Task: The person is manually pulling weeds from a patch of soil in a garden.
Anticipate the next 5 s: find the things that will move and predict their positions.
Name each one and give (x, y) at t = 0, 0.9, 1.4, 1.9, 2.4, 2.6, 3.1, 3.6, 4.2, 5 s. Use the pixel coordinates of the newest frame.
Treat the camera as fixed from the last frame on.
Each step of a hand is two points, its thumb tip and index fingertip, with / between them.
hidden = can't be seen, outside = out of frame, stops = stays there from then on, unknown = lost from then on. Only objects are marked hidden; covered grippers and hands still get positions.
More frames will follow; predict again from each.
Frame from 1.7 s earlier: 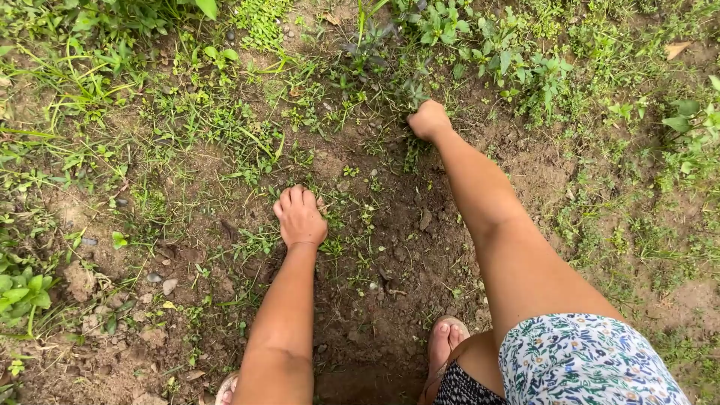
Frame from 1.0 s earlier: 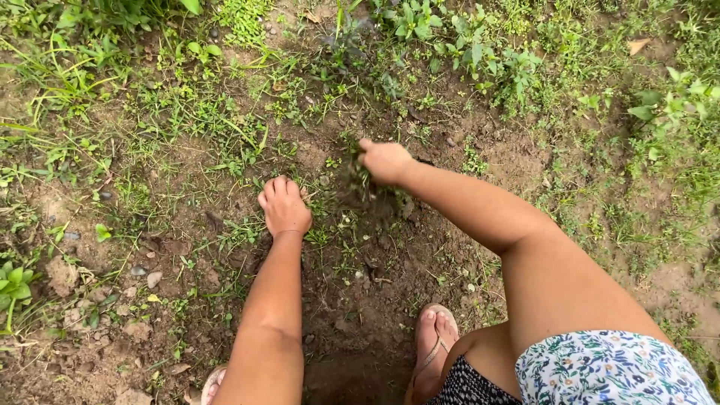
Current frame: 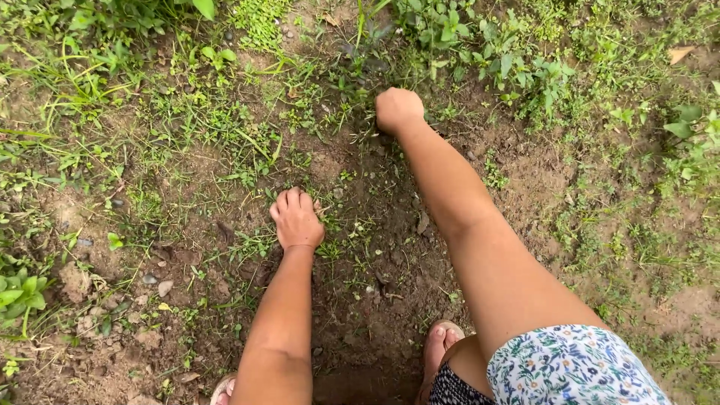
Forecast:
clump of grassy weeds with roots: (388, 99) (375, 204) (368, 182) (371, 208) (325, 230) (280, 236) (300, 246) (317, 290) (238, 182) outside
left hand: (313, 203)/(306, 202) (345, 204)/(328, 193) (389, 177)/(354, 178) (371, 213)/(386, 187) (353, 246)/(368, 232) (295, 221)/(289, 226) (343, 232)/(328, 191) (334, 296)/(353, 278) (251, 203)/(218, 165) outside
right hand: (383, 114)/(388, 120) (410, 204)/(413, 204) (402, 222)/(381, 197) (453, 165)/(442, 158) (450, 158)/(444, 147) (460, 154)/(452, 144) (445, 155)/(445, 150) (434, 160)/(434, 152) (215, 152)/(232, 149) outside

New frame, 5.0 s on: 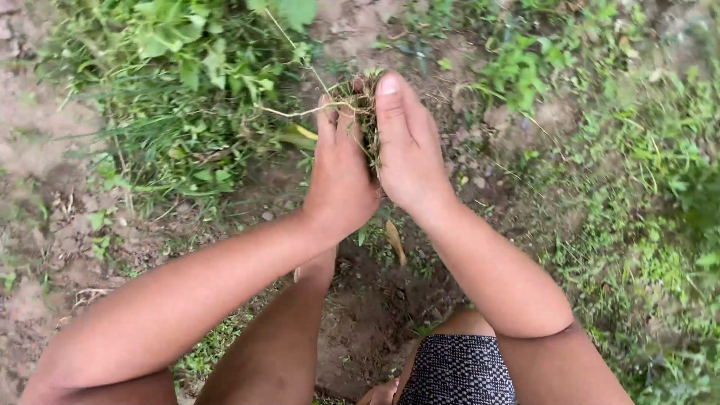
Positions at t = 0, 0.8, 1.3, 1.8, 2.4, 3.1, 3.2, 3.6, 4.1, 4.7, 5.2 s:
bunch of leafy weed stems: hidden hidden hidden hidden (604, 303) (575, 309) (576, 304) (570, 301) (575, 298) (570, 327) (568, 302)
left hand: (365, 168)/(358, 97) (460, 127)/(454, 125) outside (589, 353)/(594, 357) (602, 318)/(589, 299) (568, 329)/(586, 325) (569, 324)/(585, 312) (567, 313)/(558, 304) (577, 303)/(596, 302) (565, 339)/(562, 324) (566, 307)/(557, 293)
right hand: (387, 86)/(383, 67) (515, 149)/(535, 133) outside (578, 376)/(584, 380) (544, 355)/(562, 372) (535, 351)/(567, 377) (532, 349)/(564, 374) (528, 349)/(560, 372) (527, 344)/(556, 368) stops

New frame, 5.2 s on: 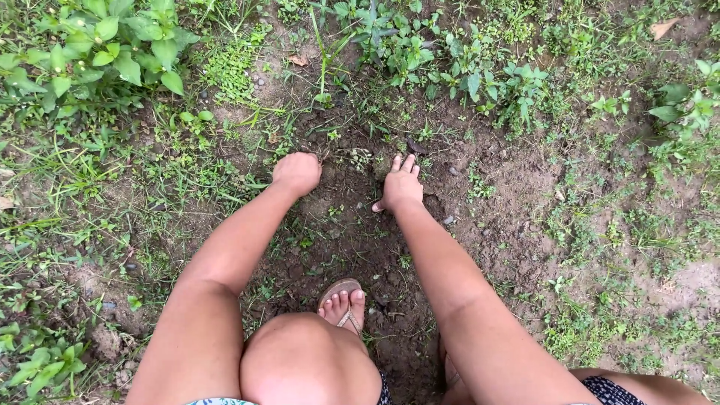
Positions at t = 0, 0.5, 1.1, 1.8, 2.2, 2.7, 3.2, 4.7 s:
bunch of leafy weed stems: (315, 164) (324, 145) (317, 132) (353, 172) (329, 112) (363, 179) (302, 123) (364, 149)
left hand: (319, 170)/(309, 176) (337, 148)/(324, 132) (310, 131)/(308, 124) (357, 178)/(358, 172) (322, 109)/(318, 104) (359, 189)/(357, 184) (305, 128)/(293, 130) (366, 149)/(382, 147)

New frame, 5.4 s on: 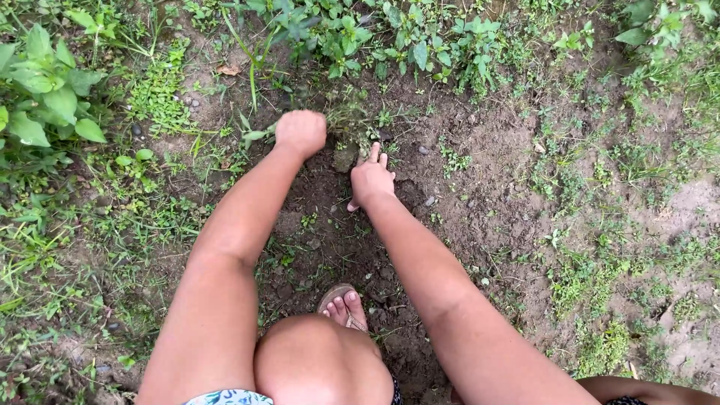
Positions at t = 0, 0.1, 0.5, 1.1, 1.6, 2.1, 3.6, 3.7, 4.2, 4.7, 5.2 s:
bunch of leafy weed stems: (322, 124) (310, 139) (283, 164) (298, 94) (302, 108) (330, 159) (309, 130) (312, 118) (323, 96) (320, 158) (320, 89)
left hand: (318, 126)/(317, 129) (306, 151)/(300, 153) (285, 177)/(278, 162) (297, 82)/(298, 56) (304, 109)/(302, 112) (337, 176)/(331, 172) (314, 143)/(327, 135) (315, 127)/(331, 118) (328, 100)/(325, 105) (315, 173)/(318, 170) (337, 85)/(321, 67)
right hand: (352, 213)/(365, 156) (351, 212)/(366, 155) (347, 213)/(363, 153) (349, 211)/(365, 151) (350, 214)/(364, 155) (353, 214)/(366, 165) (350, 214)/(367, 167) (353, 210)/(365, 173) (353, 216)/(366, 155) stops

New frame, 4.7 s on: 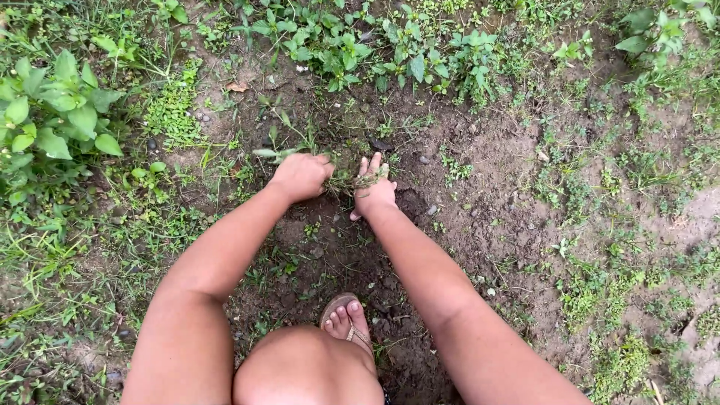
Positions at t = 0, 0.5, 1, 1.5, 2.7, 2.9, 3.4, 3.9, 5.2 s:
bunch of leafy weed stems: (322, 169) (323, 104) (316, 116) (342, 134) (310, 169) (280, 130) (306, 124) (303, 118) (339, 113)
left hand: (317, 184)/(320, 181) (339, 100)/(324, 83) (320, 119)/(313, 119) (342, 139)/(350, 137) (317, 188)/(304, 183) (281, 141)/(266, 140) (312, 126)/(303, 126) (311, 131)/(302, 128) (348, 114)/(340, 115)

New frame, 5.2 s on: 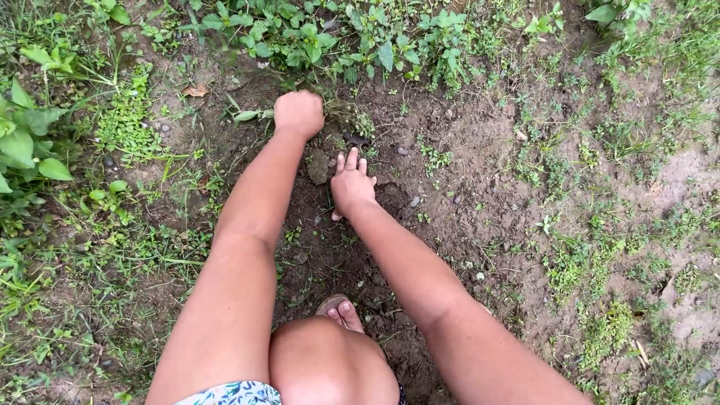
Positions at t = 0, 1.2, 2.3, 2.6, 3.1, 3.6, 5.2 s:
bunch of leafy weed stems: (309, 109) (285, 78) (309, 117) (251, 98) (294, 113) (338, 131) (348, 167)
left hand: (318, 109)/(311, 111) (293, 85)/(283, 88) (316, 118)/(311, 116) (244, 99)/(240, 98) (304, 123)/(298, 112) (357, 153)/(350, 152) (366, 181)/(357, 168)
right hand: (338, 222)/(343, 159) (336, 219)/(343, 156) (339, 224)/(344, 159) (339, 224)/(344, 159) (343, 211)/(343, 157) (421, 132)/(422, 122) (409, 144)/(410, 140)

